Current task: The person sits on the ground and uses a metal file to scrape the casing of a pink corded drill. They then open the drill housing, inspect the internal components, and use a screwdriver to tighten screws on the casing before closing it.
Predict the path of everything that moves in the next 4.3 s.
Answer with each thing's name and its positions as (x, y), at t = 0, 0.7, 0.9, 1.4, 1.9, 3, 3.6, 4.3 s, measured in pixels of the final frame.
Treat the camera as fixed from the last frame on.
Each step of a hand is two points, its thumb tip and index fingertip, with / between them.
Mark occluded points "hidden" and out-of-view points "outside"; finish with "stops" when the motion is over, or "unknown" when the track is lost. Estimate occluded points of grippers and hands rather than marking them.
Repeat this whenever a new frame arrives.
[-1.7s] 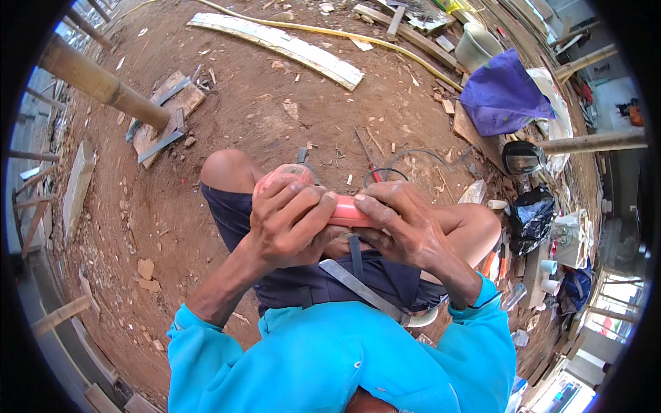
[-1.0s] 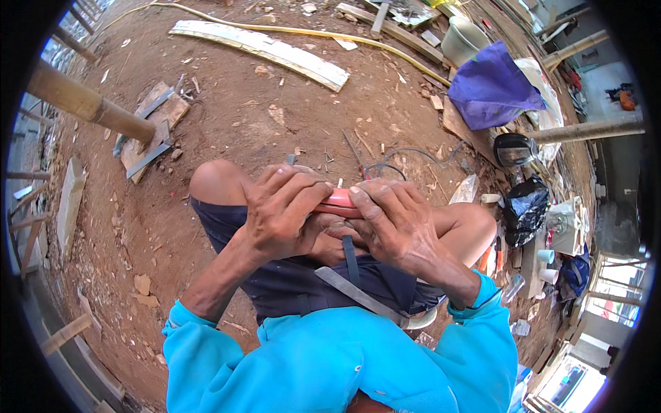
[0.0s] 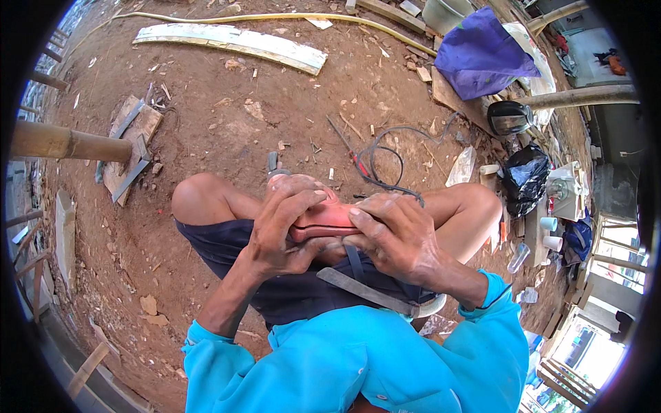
pink corded drill: (325, 217) (318, 190) (313, 187) (321, 186) (314, 181) (313, 221) (317, 239) (331, 229)
left hand: (336, 241)/(322, 196) (324, 212)/(306, 177) (271, 183)/(299, 176) (264, 178)/(293, 177) (244, 170)/(279, 171) (291, 199)/(291, 195) (319, 199)/(316, 202) (312, 181)/(310, 191)
right hand: (356, 243)/(354, 211) (339, 220)/(345, 176) (330, 216)/(339, 176) (346, 215)/(362, 174) (343, 210)/(357, 168) (324, 244)/(344, 214) (410, 234)/(356, 208) (319, 142)/(326, 106)

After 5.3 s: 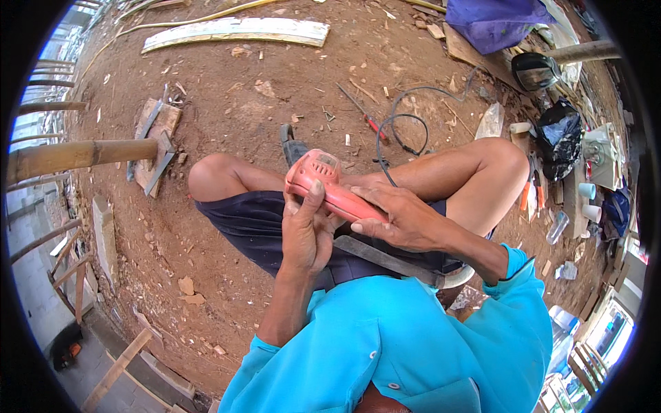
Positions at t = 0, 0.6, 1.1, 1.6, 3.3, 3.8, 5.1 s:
pink corded drill: (322, 186) (328, 189) (341, 184) (366, 164) (290, 156) (291, 163) (256, 115)
left hand: (311, 183)/(307, 162) (328, 209)/(304, 176) (350, 206)/(306, 169) (375, 177)/(357, 151) (254, 157)/(263, 144) (262, 161)/(264, 133) (235, 110)/(231, 107)
right hand: (356, 227)/(348, 195) (363, 241)/(358, 201) (371, 230)/(373, 194) (391, 193)/(396, 158) (327, 200)/(296, 172) (316, 177)/(325, 155) (345, 125)/(343, 121)

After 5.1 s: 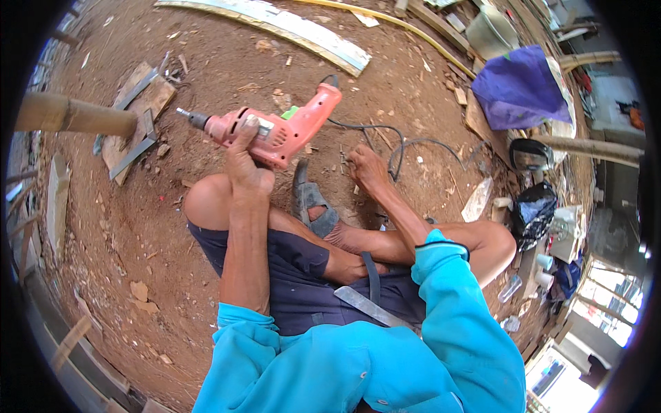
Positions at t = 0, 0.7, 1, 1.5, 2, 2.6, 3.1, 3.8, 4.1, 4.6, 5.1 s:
pink corded drill: (274, 136) (294, 135) (292, 135) (293, 135) (293, 135) (289, 136) (354, 181) (348, 152) (284, 113) (273, 130) (282, 132)
left hand: (253, 123)/(245, 115) (280, 126)/(265, 105) (278, 125)/(274, 110) (280, 125)/(276, 111) (277, 121)/(275, 111) (283, 127)/(265, 109) (353, 184)/(371, 173) (359, 177)/(347, 127) (282, 110)/(259, 79) (258, 123)/(246, 108) (266, 123)/(261, 107)
right hand: (351, 165)/(350, 160) (321, 174)/(316, 164) (312, 169)/(313, 141) (312, 173)/(314, 146) (308, 173)/(304, 160) (311, 176)/(304, 167) (352, 160)/(338, 144) (323, 161)/(303, 152) (348, 159)/(345, 162) (341, 160)/(346, 161) (339, 160)/(346, 155)

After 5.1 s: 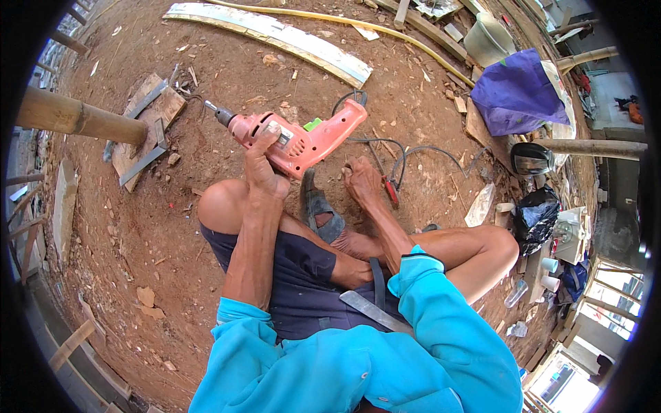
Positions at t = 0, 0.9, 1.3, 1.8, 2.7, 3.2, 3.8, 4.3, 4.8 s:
pink corded drill: (291, 142) (294, 140) (296, 140) (301, 143) (306, 145) (309, 146) stops
red-handled screwdriver: (384, 178) (384, 178) (384, 178) (384, 178) (387, 170) (433, 198) (378, 191) (365, 190) (376, 178)
left hand: (276, 133)/(271, 118) (291, 132)/(280, 119) (291, 131)/(279, 120) (292, 131)/(286, 122) (295, 131)/(290, 117) (300, 133)/(291, 117) (309, 136)/(297, 118) stops
right hand: (345, 170)/(352, 165) (315, 165)/(317, 156) (316, 171)/(314, 161) (323, 183)/(312, 169) (384, 185)/(401, 179) (445, 216)/(444, 203) (391, 214)/(383, 201) (392, 215)/(368, 214) (398, 197)/(376, 189)

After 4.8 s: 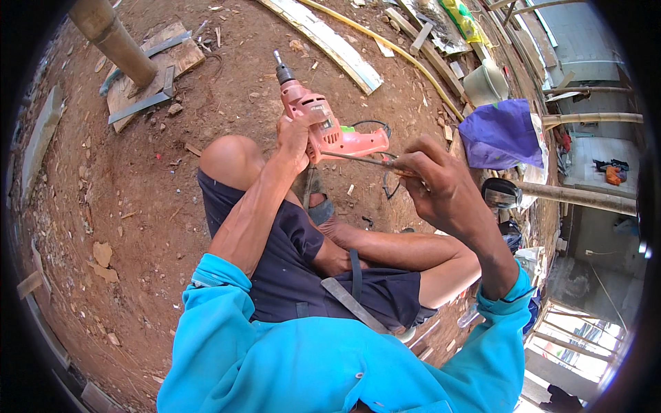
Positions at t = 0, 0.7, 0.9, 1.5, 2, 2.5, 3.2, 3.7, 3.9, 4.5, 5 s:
red-handled screwdriver: (386, 163) (376, 157) (376, 160) (367, 162) (357, 154) (351, 155) (354, 154) (353, 157) (352, 156) (355, 159) (356, 163)
right hand: (408, 179)/(396, 165) (398, 174)/(387, 158) (398, 177)/(386, 161) (389, 176)/(378, 170) (370, 161)/(367, 143) (372, 158)/(365, 134) (373, 164)/(373, 150) (362, 167)/(366, 153) (376, 168)/(376, 154) (372, 176)/(378, 166) (374, 186)/(376, 168)

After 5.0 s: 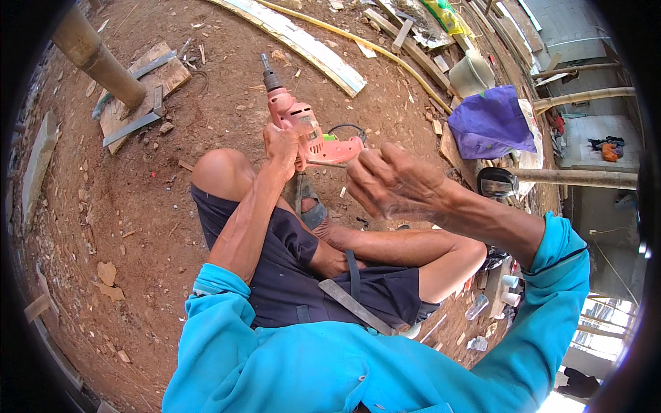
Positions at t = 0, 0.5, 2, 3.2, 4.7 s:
pink corded drill: (307, 132) (307, 131) (300, 148) (248, 166) (251, 211)
red-handled screwdriver: (341, 165) (341, 168) (391, 128) (308, 146) hidden
left hand: (311, 124)/(297, 111) (311, 126)/(298, 107) (300, 125)/(296, 120) (213, 126)/(244, 139) (211, 228)/(275, 224)
right hand: (361, 186)/(361, 169) (361, 188)/(364, 176) (400, 172)/(392, 147) (306, 194)/(309, 171) (346, 163)/(354, 149)

